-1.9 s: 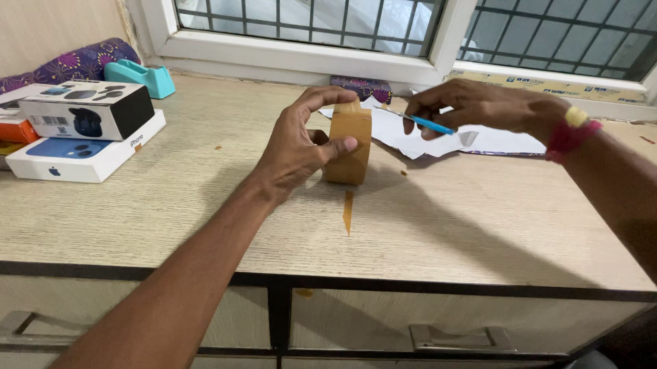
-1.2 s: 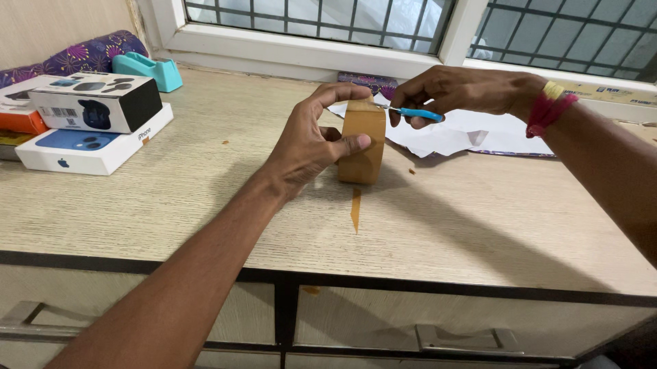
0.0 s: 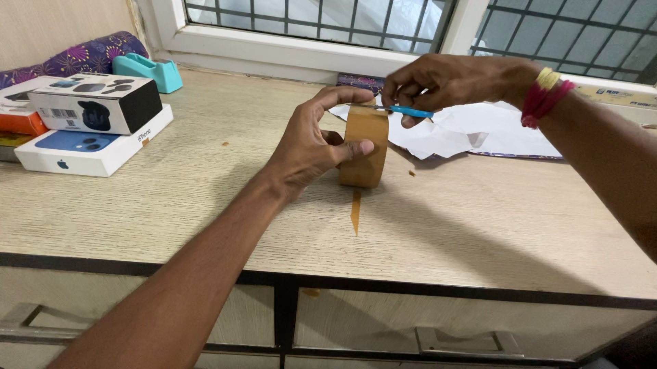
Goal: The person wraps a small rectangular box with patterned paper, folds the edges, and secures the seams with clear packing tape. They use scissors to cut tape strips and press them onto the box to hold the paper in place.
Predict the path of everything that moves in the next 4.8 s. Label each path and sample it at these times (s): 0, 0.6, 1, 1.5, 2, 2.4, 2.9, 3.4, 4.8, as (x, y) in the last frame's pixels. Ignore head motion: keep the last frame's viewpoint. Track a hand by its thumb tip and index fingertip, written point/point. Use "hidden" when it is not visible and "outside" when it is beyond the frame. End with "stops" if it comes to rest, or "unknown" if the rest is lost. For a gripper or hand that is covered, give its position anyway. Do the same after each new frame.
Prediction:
brown packing tape roll: (364, 148) (364, 151) (365, 150) (365, 151) (365, 149) (362, 149) (364, 150) (367, 152) (340, 131)
blue-handled scissors: (396, 109) (402, 100) (409, 89) (405, 91) (408, 95) (464, 107) (436, 193) (447, 184) (447, 184)
short brown tape offcut: hidden (358, 85) (328, 58) (363, 88) (377, 86) (363, 76) (365, 75) (379, 86) (359, 201)
left hand: (378, 153)/(370, 102) (375, 158)/(367, 87) (377, 156)/(340, 58) (380, 158)/(373, 90) (380, 154)/(380, 90) (377, 153)/(369, 75) (379, 153)/(341, 52) (382, 161)/(358, 61) (349, 131)/(331, 84)
right hand: (410, 121)/(393, 119) (409, 116)/(406, 109) (418, 107)/(408, 93) (415, 109)/(407, 78) (417, 110)/(402, 83) (477, 110)/(474, 93) (444, 198)/(439, 189) (394, 79)/(392, 60) (390, 211)/(363, 202)

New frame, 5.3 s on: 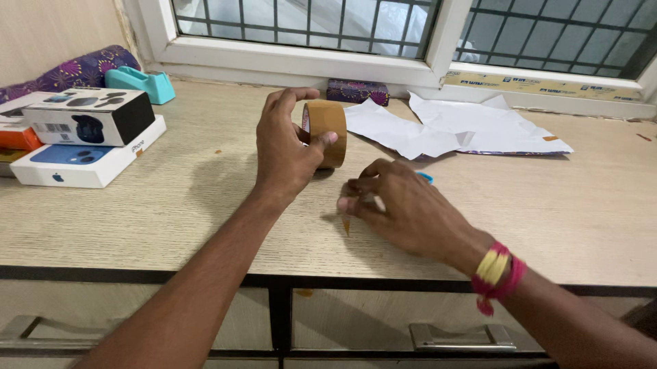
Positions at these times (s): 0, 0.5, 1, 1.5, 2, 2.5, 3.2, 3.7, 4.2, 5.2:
long brown tape strip: (346, 220) (347, 216) (347, 217) (348, 216) (348, 216) (348, 216) (416, 149) (404, 153) hidden hidden
tiny brown tape scrap: (397, 173) (397, 173) (397, 173) (397, 173) (397, 173) (397, 173) (397, 173) (401, 154) hidden hidden
left hand: (335, 136)/(317, 96) (335, 136)/(320, 99) (334, 136)/(321, 102) (335, 136)/(324, 103) (333, 137)/(322, 105) (332, 137)/(322, 108) (333, 138)/(320, 110) (333, 136)/(320, 107) (331, 137)/(316, 107) (347, 158)/(331, 112)
right hand: (345, 210)/(355, 201) (362, 197)/(351, 198) (352, 205)/(357, 185) (348, 247)/(331, 170) (333, 352)/(329, 251) (354, 302)/(356, 225) (416, 146)/(419, 137) (411, 132)/(403, 144) (397, 187)/(384, 173) (350, 121)/(341, 110)

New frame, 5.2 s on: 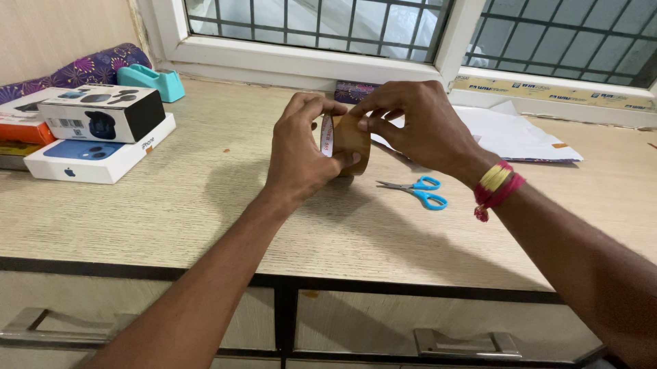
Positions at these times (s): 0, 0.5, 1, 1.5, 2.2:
left hand: (361, 160)/(347, 115) (363, 162)/(347, 111) (363, 161)/(347, 111) (365, 166)/(348, 113) (372, 139)/(352, 103)
right hand: (365, 124)/(357, 113) (366, 112)/(361, 100) (365, 114)/(367, 113) (372, 118)/(375, 118) (379, 112)/(392, 112)

